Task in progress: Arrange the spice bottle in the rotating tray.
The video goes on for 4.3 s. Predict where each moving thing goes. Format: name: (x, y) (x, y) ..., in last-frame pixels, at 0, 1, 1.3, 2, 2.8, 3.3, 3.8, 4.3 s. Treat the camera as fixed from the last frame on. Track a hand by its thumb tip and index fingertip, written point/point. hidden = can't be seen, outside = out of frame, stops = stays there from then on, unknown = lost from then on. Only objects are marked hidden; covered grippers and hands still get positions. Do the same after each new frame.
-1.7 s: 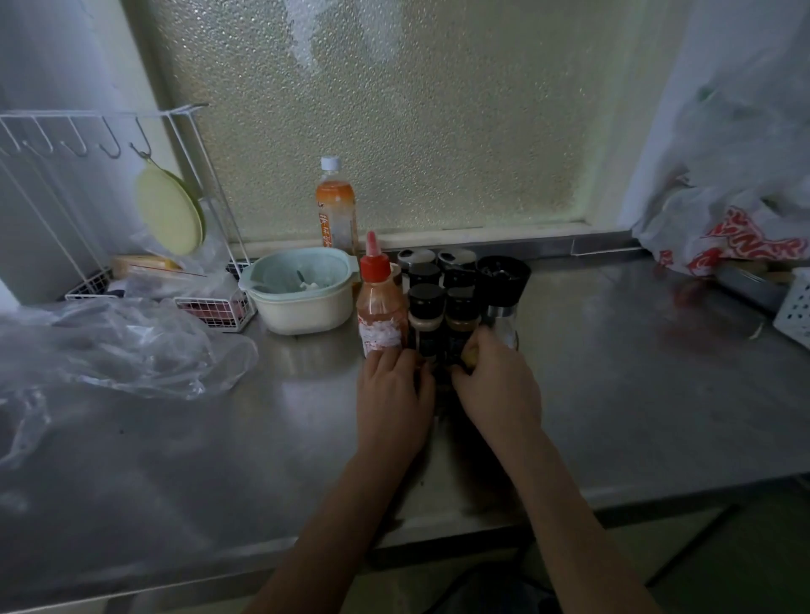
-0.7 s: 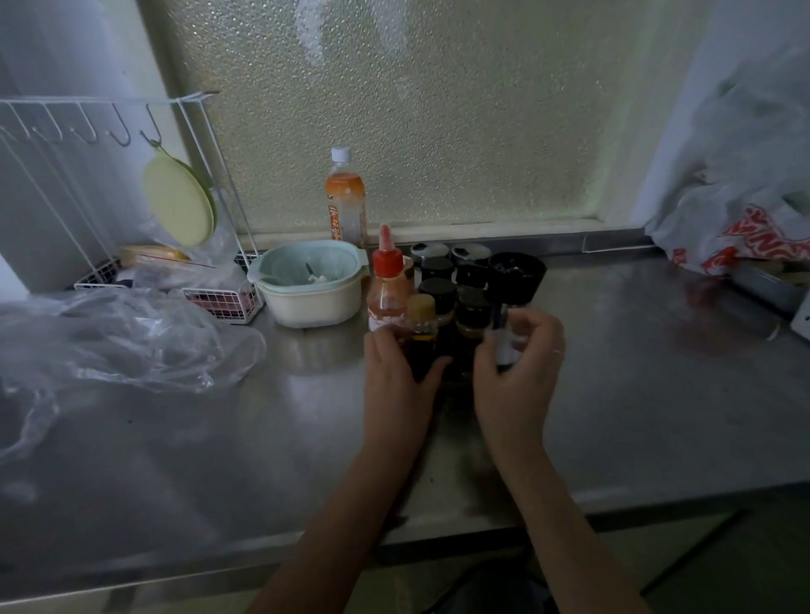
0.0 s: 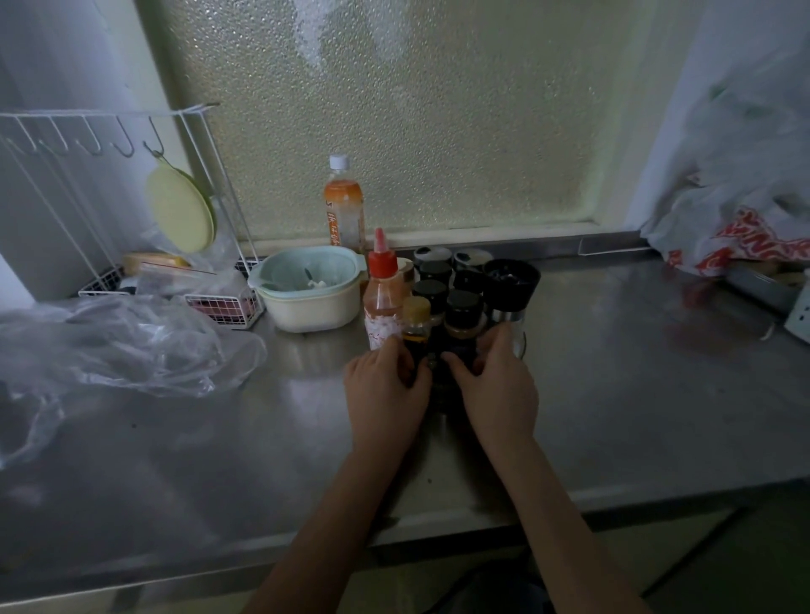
round rotating tray: (445, 377) (458, 380) (456, 382) (457, 383) (458, 380) (462, 382) (453, 379) (450, 378)
glass salt grinder with black top: (509, 301) (509, 301) (509, 301) (509, 301) (500, 325) (503, 311) (511, 303) (499, 308)
black-capped jar of beige spice: (463, 324) (463, 324) (463, 324) (463, 324) (465, 333) (452, 355) stops
dark spice jar with grey lid: (472, 267) (459, 268) (463, 269) (460, 271) (445, 252) stops
left hand: (421, 364)/(406, 372) (432, 367)/(417, 375) (420, 361)/(411, 379) (436, 360)/(402, 346) (427, 360)/(402, 353) (433, 364)/(408, 356) (438, 362)/(412, 358) (432, 374)/(405, 344)
right hand: (449, 348)/(482, 340) (472, 287)/(444, 258) (447, 282)/(454, 264) (450, 290)/(461, 268) (473, 287)/(478, 235) (476, 324)/(521, 245) (479, 312)/(497, 293) (523, 252)/(490, 247)

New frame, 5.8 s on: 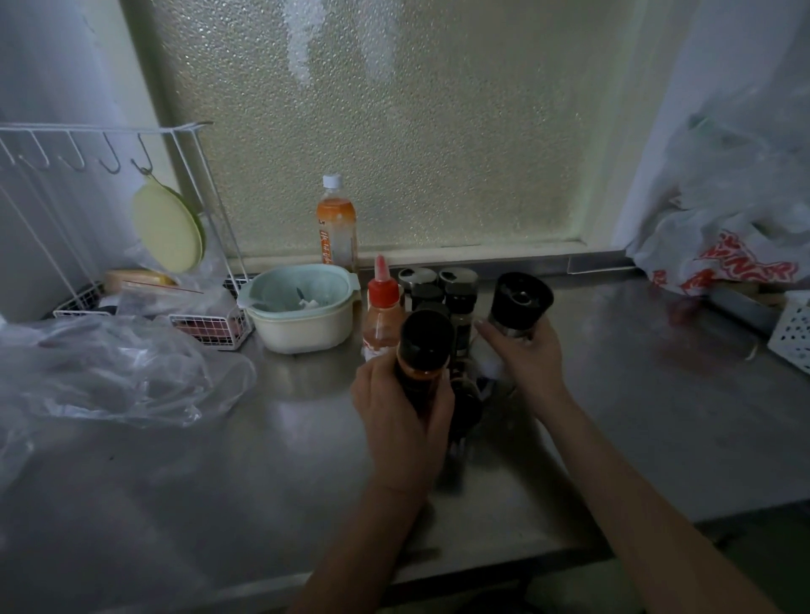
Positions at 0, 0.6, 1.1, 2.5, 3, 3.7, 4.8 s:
dark bottle with yellow cap: hidden (453, 359) (453, 359) hidden (461, 378) (427, 373) (486, 355)
glass salt grinder with black top: (511, 327) (489, 308) (486, 306) (518, 310) stops
black-capped jar of beige spice: (466, 400) (466, 400) (466, 400) (486, 373) (466, 362) (445, 350) (437, 345)
black-capped jar of orange-red spice: (423, 358) (432, 358) (405, 355) (447, 366) (527, 342) (494, 343) (513, 333)
left hand: (441, 375)/(410, 354) (450, 381)/(420, 361) (426, 373)/(398, 354) (460, 386)/(425, 352) (484, 407)/(442, 370) (442, 399)/(398, 380) (458, 401)/(443, 402)
right hand: (477, 323)/(501, 303) (462, 330)/(492, 285) (465, 325)/(487, 312) (481, 335)/(496, 310) (521, 332)/(543, 312) (484, 363)/(506, 340) (462, 361)/(489, 347)

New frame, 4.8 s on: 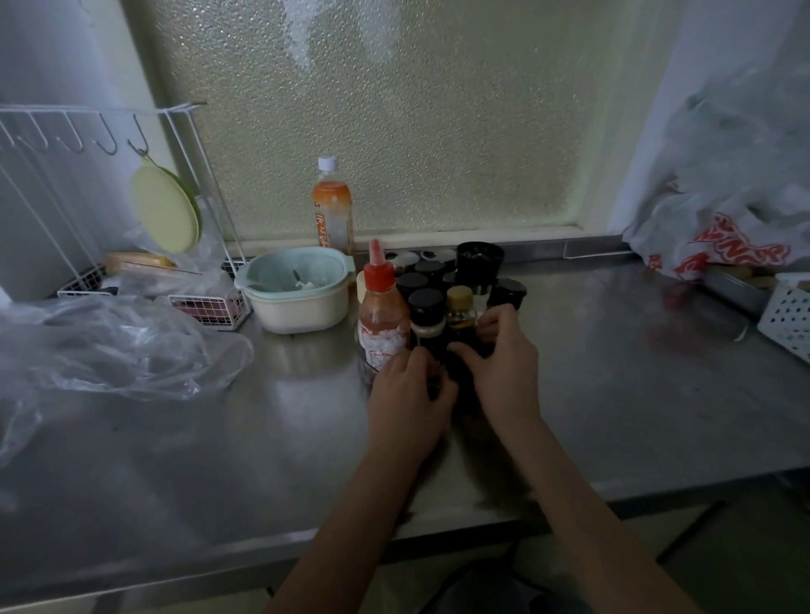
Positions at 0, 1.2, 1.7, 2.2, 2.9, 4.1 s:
round rotating tray: (448, 382) (453, 383) (451, 385) (439, 387) (429, 383) (415, 309)
dark bottle with yellow cap: (462, 323) (462, 341) stops
black-capped jar of beige spice: (428, 324) (417, 332) (423, 331) (401, 328) stops
black-capped jar of orange-red spice: (499, 310) (492, 338) (483, 329) (470, 325) stops
left hand: (447, 377)/(433, 378) (436, 364)/(404, 334) (430, 353)/(410, 335) (410, 358)/(399, 360) (382, 361)/(365, 351) (421, 314)/(392, 301)
right hand: (451, 339)/(477, 325) (479, 342)/(491, 336) (479, 352)/(488, 338) (460, 365)/(470, 363) (427, 359)/(449, 372) (434, 315)/(437, 314)

